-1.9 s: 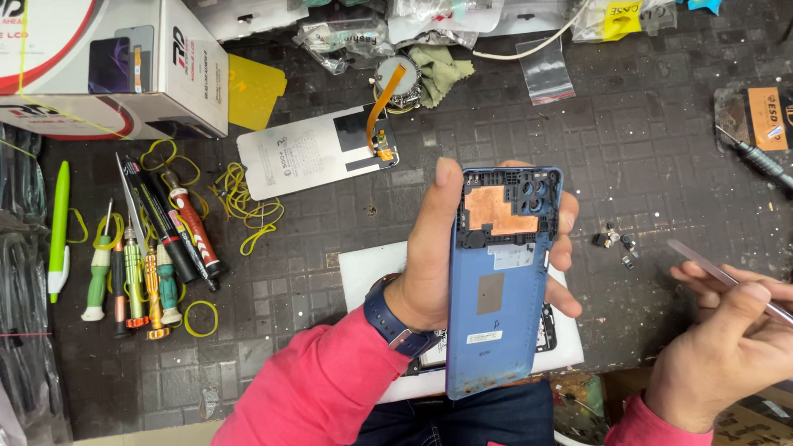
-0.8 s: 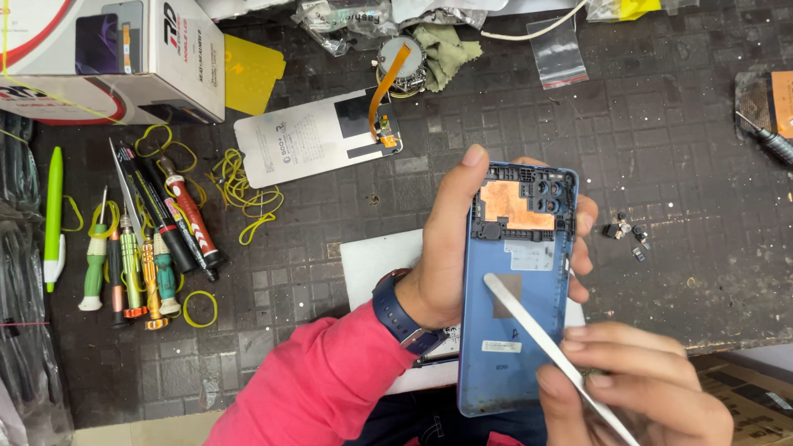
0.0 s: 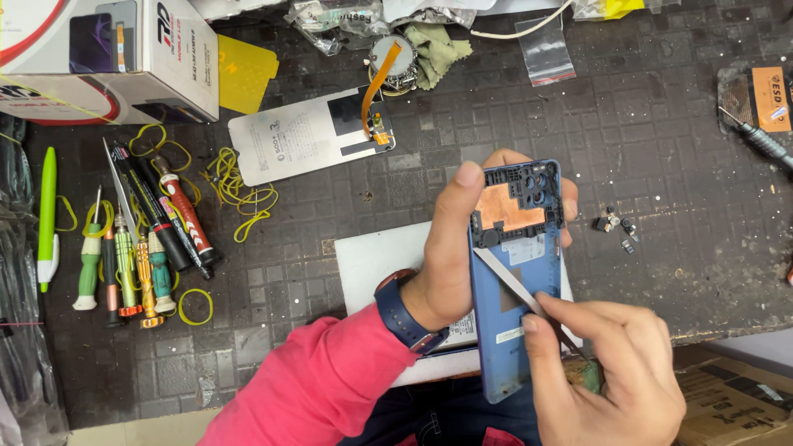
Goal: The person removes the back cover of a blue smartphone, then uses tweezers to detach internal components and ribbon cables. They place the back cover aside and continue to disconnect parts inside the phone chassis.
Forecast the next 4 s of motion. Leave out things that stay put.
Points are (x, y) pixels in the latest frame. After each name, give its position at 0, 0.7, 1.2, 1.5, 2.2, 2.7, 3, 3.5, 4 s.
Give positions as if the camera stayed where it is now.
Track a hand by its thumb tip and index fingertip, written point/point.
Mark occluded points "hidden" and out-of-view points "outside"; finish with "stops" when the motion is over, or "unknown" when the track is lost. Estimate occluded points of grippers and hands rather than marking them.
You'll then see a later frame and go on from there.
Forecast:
metal tweezers: (533, 304) (532, 288) (539, 288) (537, 288) (537, 285) (530, 281) (530, 285) (506, 298) (514, 303)
black plastic motherboard cover with copper foil: (514, 204) (524, 221) (540, 227) (543, 228) (540, 226) (534, 224) (533, 218) (511, 213) (532, 224)
left hand: (462, 160)/(529, 205) (474, 199)/(536, 220) (499, 206)/(554, 213) (508, 204)/(556, 218) (505, 205)/(552, 216) (500, 201)/(542, 215) (488, 185)/(538, 215) (458, 193)/(522, 205) (497, 232)/(544, 205)
right hand: (530, 321)/(550, 299) (527, 290)/(547, 273) (531, 291)/(553, 285) (532, 294)/(547, 283) (525, 291)/(545, 284) (522, 291)/(540, 288) (519, 296)/(545, 278) (512, 313)/(522, 302) (512, 309)/(526, 300)

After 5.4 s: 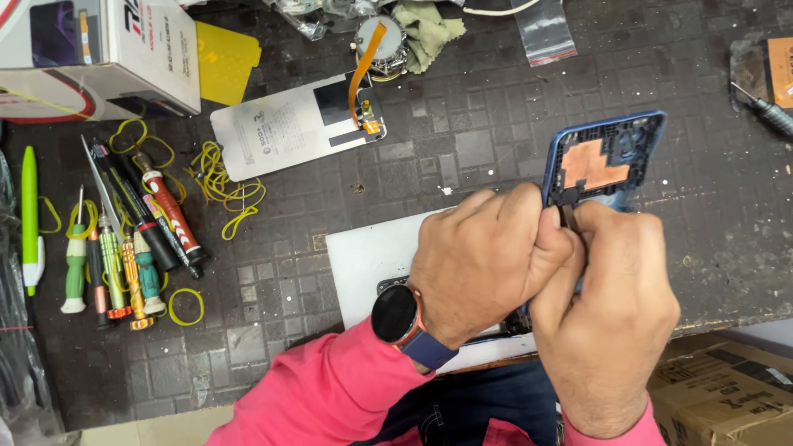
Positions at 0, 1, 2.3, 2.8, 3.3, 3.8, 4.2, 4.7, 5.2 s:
blue phone back cover: (597, 202) (560, 196) (568, 192) (573, 197) (565, 198) (567, 243) (594, 248) (584, 257) (582, 258)
metal tweezers: (569, 219) (593, 192) hidden (717, 228) (705, 244) (740, 156) (781, 173) (785, 182) (770, 174)
black plastic motherboard cover with copper foil: (602, 159) (573, 136) (722, 141) (690, 191) (680, 192) (694, 175) (712, 154) stops
left hand: (555, 212)/(527, 224) (541, 189)/(519, 214) (522, 184)/(509, 217) (529, 187)/(519, 217) (525, 183)/(513, 212) (542, 201)/(527, 227) (567, 217)/(553, 226) (579, 229)/(550, 249) (578, 232)/(546, 253)
right hand: (559, 214)/(574, 210) (592, 192)/(599, 173) (743, 190)/(738, 169) (712, 243)/(711, 234) (692, 253)/(714, 256) (788, 149)/(728, 158) outside/(750, 172) outside/(752, 179) (791, 169)/(740, 172)

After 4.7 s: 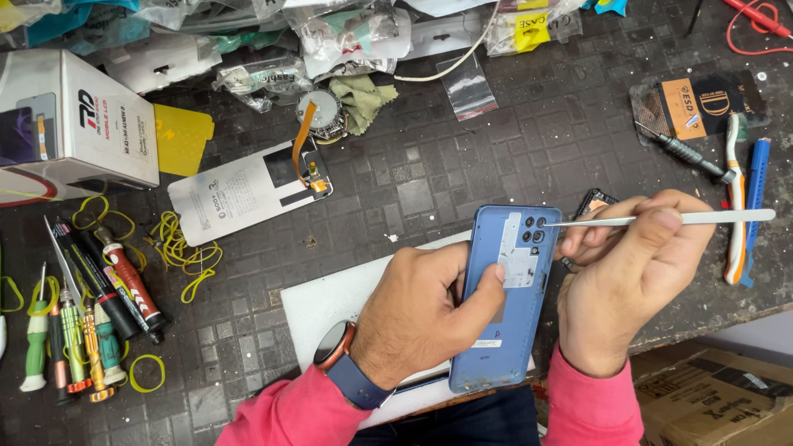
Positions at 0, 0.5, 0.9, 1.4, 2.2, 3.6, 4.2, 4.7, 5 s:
blue phone back cover: (508, 299) (507, 299) (506, 301) (507, 304) (499, 298) (504, 295) (447, 233) (421, 213) (573, 181)
metal tweezers: (659, 221) (649, 214) (644, 213) (621, 208) (615, 232) (600, 195) (673, 206) (684, 208) (690, 209)
left hand: (499, 274)/(480, 292) (498, 277)/(478, 296) (498, 274)/(474, 298) (500, 277)/(479, 300) (489, 271)/(476, 297) (488, 269)/(510, 260) (423, 212)/(443, 211) (399, 201)/(416, 194) (364, 189)/(377, 212)
right hand: (673, 210)/(638, 217) (660, 210)/(629, 212) (657, 207)/(623, 213) (646, 198)/(609, 206) (653, 185)/(613, 219) (586, 206)/(555, 221) (648, 221)/(607, 226) (489, 255)/(497, 257) (651, 218)/(639, 223)

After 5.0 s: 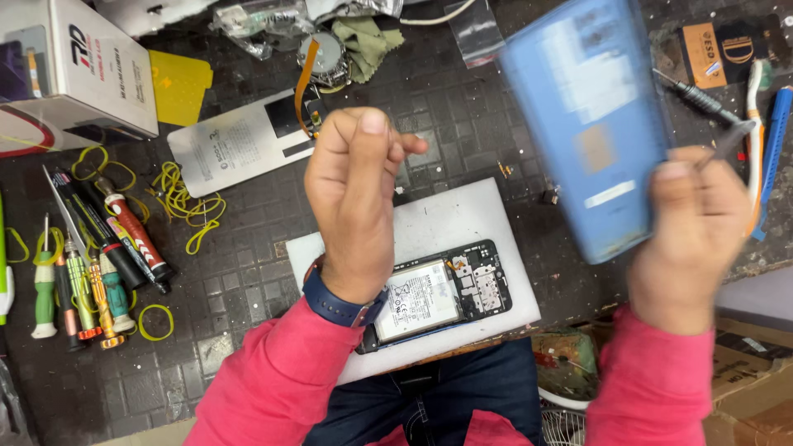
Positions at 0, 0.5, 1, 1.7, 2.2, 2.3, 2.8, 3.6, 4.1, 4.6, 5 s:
blue phone back cover: (591, 124) (712, 154) (682, 157) (650, 144) stops
metal tweezers: (719, 149) hidden hidden (629, 199) (692, 177) (685, 179) (656, 205) (602, 255) (600, 258) (650, 265) (684, 276)
black plastic motherboard cover with copper foil: (619, 147) (619, 147) (619, 147) (601, 169) (631, 171) (627, 179) (607, 202) stops
left hand: (370, 125)/(383, 151) (377, 123)/(380, 151) (384, 123)/(388, 148) (376, 123)/(378, 150) (385, 126)/(386, 154) (384, 123)/(385, 163) (384, 122)/(377, 162) (478, 204)/(450, 197) (491, 271)/(491, 258) (488, 261)/(483, 260) (487, 207)/(473, 193)
right hand: (674, 160)/(660, 167) (780, 183)/(757, 166) (755, 183)/(752, 167) (616, 197)/(627, 173) (683, 188)/(681, 196) (676, 190)/(677, 205) (702, 218)/(664, 227) (574, 254)/(583, 256) (571, 256)/(589, 252) (649, 266)/(647, 263) (698, 295)/(674, 278)

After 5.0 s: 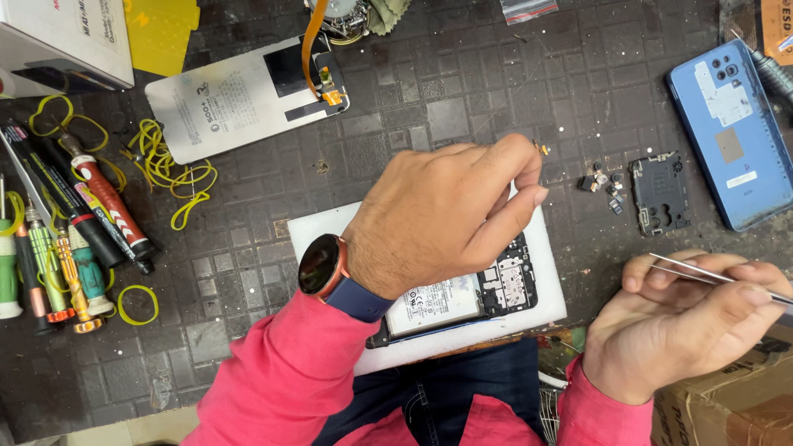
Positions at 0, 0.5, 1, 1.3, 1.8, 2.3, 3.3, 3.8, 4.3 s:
metal tweezers: (731, 281) (727, 277) (717, 270) (703, 278) (701, 278) (621, 278) (587, 307) (567, 325) (668, 294)
left hand: (537, 194)/(521, 175) (503, 131)/(479, 129) (508, 139)/(489, 136) (511, 143)/(488, 142) (524, 158)/(502, 159) (492, 227)/(492, 207) (456, 265)/(489, 240) (471, 261)/(476, 254) (480, 268)/(480, 245)
right hand: (747, 306)/(716, 281) (742, 303)/(721, 278) (700, 266)/(707, 261) (691, 282)/(678, 276) (678, 265)/(671, 264) (574, 271)/(591, 259) (535, 278)/(566, 272) (521, 298)/(548, 294) (638, 285)/(660, 269)

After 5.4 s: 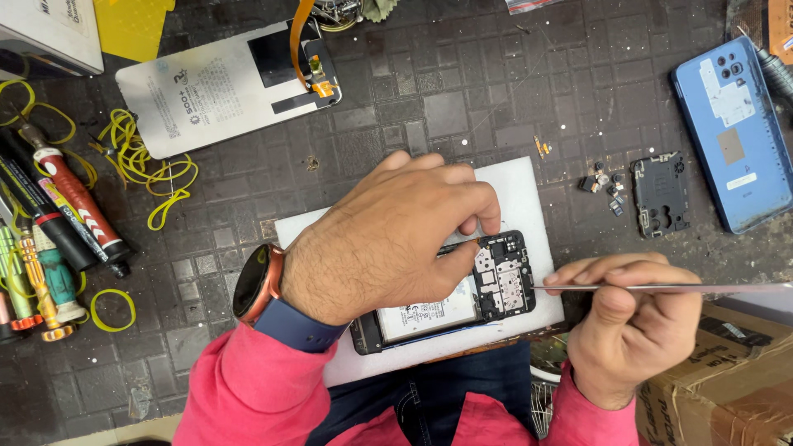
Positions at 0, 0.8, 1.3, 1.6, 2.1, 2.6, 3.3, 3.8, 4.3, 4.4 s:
metal tweezers: (663, 289) (655, 278) (667, 256) (657, 258) (671, 265) (672, 267) (678, 266) (688, 272) (686, 272) (680, 265)
left hand: (469, 257)/(480, 236) (470, 251)/(481, 232) (488, 244)/(460, 229) (486, 255)/(455, 228) (497, 211)/(463, 210) (497, 183)/(459, 189) (495, 191)/(460, 185) (437, 360)/(418, 261) (448, 377)/(427, 285) (459, 358)/(426, 286)
right hand: (611, 289)/(619, 276) (596, 281)/(590, 273) (629, 258)/(607, 257) (627, 257)/(602, 254) (643, 264)/(617, 259) (645, 264)/(618, 259) (656, 263)/(627, 263) (670, 267)/(636, 263) (670, 266)/(644, 260) (665, 262)/(637, 254)

